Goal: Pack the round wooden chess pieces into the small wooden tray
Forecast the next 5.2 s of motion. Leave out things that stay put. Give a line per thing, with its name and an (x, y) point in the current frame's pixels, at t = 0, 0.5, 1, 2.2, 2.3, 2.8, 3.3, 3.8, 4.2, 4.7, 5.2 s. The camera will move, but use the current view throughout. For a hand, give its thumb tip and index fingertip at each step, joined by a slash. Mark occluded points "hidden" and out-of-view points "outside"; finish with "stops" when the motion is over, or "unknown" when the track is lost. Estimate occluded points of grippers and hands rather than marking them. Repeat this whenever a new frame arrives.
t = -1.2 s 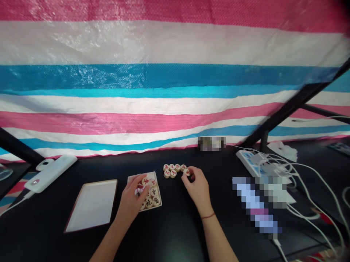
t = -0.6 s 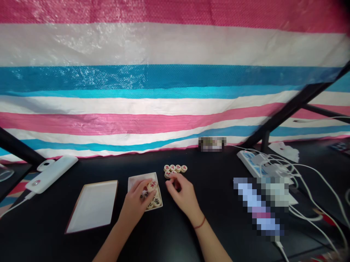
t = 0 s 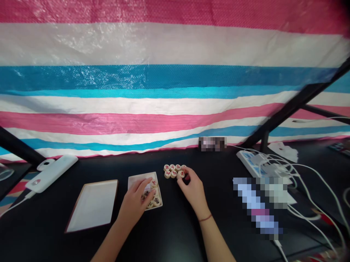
round wooden chess piece with red character: hidden hidden hidden (154, 183) (154, 183) (154, 183) (154, 183) (153, 184) (155, 178) (194, 171) (186, 175)
left hand: (152, 190)/(153, 179) (151, 189)/(152, 181) (150, 189)/(152, 181) (145, 185)/(148, 178) (145, 186)/(148, 178) (146, 186)/(150, 180) (149, 182)/(152, 179) (153, 183)/(152, 186) (154, 181)/(155, 176) (150, 181)/(151, 176) (152, 184)/(151, 176)
right hand: (181, 176)/(180, 169) (181, 178)/(180, 177) (181, 178)/(180, 176) unknown

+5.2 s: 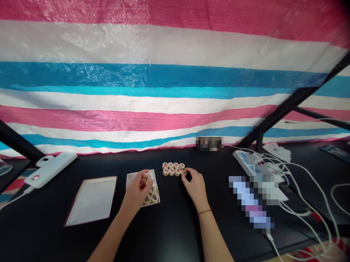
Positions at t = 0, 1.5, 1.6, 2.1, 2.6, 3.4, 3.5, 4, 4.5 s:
round wooden chess piece with red character: (147, 178) (183, 172) stops
round wooden chess piece with black character: hidden hidden hidden hidden hidden (132, 189) (131, 185) (156, 178) (168, 183)
left hand: (151, 180)/(150, 173) (150, 183)/(154, 179) (150, 183)/(154, 180) (133, 177)/(137, 175) (135, 188)/(136, 190) (133, 190)/(135, 186) (134, 185)/(134, 183) (154, 176)/(157, 172) (144, 176)/(143, 170)
right hand: (185, 173)/(183, 171) (184, 176)/(184, 172) (184, 175)/(184, 173) (160, 180)/(154, 177) (158, 180)/(153, 179) (156, 177)/(151, 177) (156, 177)/(151, 175) (155, 185)/(153, 177) (169, 185)/(170, 182)

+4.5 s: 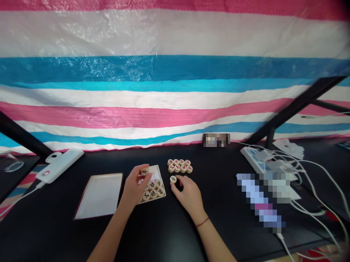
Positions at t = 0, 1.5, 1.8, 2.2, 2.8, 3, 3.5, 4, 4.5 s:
round wooden chess piece with black character: (145, 172) (178, 175) (175, 176) stops
left hand: (149, 172)/(149, 166) (145, 175)/(148, 172) (144, 176)/(149, 173) (143, 176)/(148, 173) (142, 175)/(146, 172) (142, 175)/(146, 172) (146, 183)/(145, 186) (145, 184)/(143, 187) (158, 183)/(160, 184)
right hand: (175, 182)/(175, 178) (179, 177)/(178, 173) (176, 179)/(174, 175) (174, 180)/(171, 174) (173, 178)/(174, 176) (173, 178)/(174, 176) (157, 188)/(158, 178) (156, 191)/(159, 178) (162, 189)/(161, 181)

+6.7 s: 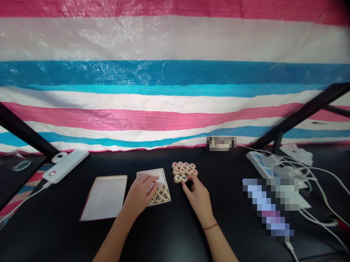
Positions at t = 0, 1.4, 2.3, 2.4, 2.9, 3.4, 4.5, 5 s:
round wooden chess piece with black character: hidden hidden (167, 190) (167, 189) (165, 191) (167, 189) (191, 182) hidden
round wooden chess piece with black character: hidden hidden hidden hidden hidden (155, 182) (166, 192) (183, 183)
left hand: (156, 183)/(160, 180) (155, 188)/(157, 188) (169, 188)/(170, 191) (168, 187)/(169, 189) (149, 175)/(152, 171) (160, 185)/(160, 175) (168, 195)/(169, 188) (169, 194)/(172, 181)
right hand: (184, 181)/(186, 181) (161, 207)/(161, 183) (169, 196)/(167, 193) (170, 195)/(166, 193) (176, 191)/(170, 184) (169, 192)/(162, 186) (189, 187)/(188, 185) (184, 187)/(181, 180)

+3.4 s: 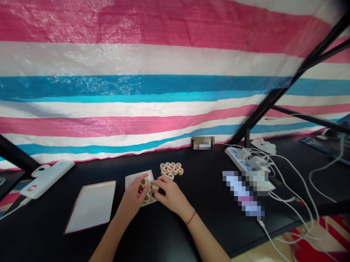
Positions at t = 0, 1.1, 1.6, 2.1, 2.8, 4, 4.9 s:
round wooden chess piece with black character: (154, 188) (176, 179) hidden hidden hidden hidden hidden
round wooden chess piece with black character: (143, 183) (154, 190) (169, 180) (178, 180) stops
left hand: (148, 184)/(148, 176) (156, 193)/(157, 187) (157, 192)/(159, 179) (151, 186)/(154, 178) (150, 186)/(153, 179) (148, 186)/(151, 182) (152, 190)/(153, 189)
right hand: (156, 190)/(150, 185) (175, 183)/(174, 182) (169, 184)/(167, 177) (178, 182)/(175, 177) (178, 182)/(179, 178) (176, 182)/(174, 181) (156, 192)/(154, 188)

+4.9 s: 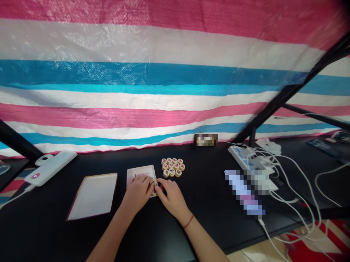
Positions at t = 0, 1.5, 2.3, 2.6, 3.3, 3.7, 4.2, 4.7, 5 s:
round wooden chess piece with black character: (154, 183) (185, 174) (182, 174) (182, 174) (182, 174) (182, 174) (182, 174) hidden hidden
round wooden chess piece with black character: hidden hidden hidden (150, 186) (150, 183) (159, 171) (185, 173) stops
left hand: (152, 184)/(153, 183) (153, 184)/(156, 183) (150, 182)/(152, 183) (144, 182)/(148, 179) (147, 184)/(149, 187) (148, 183)/(149, 188) (150, 184)/(151, 188) stops
right hand: (157, 186)/(155, 182) (186, 176)/(186, 173) (163, 183)/(157, 180) (158, 183)/(153, 180) (152, 184)/(150, 186) (163, 169)/(161, 169) (186, 170)/(186, 172) (183, 177)/(184, 171) (184, 175)/(186, 173)

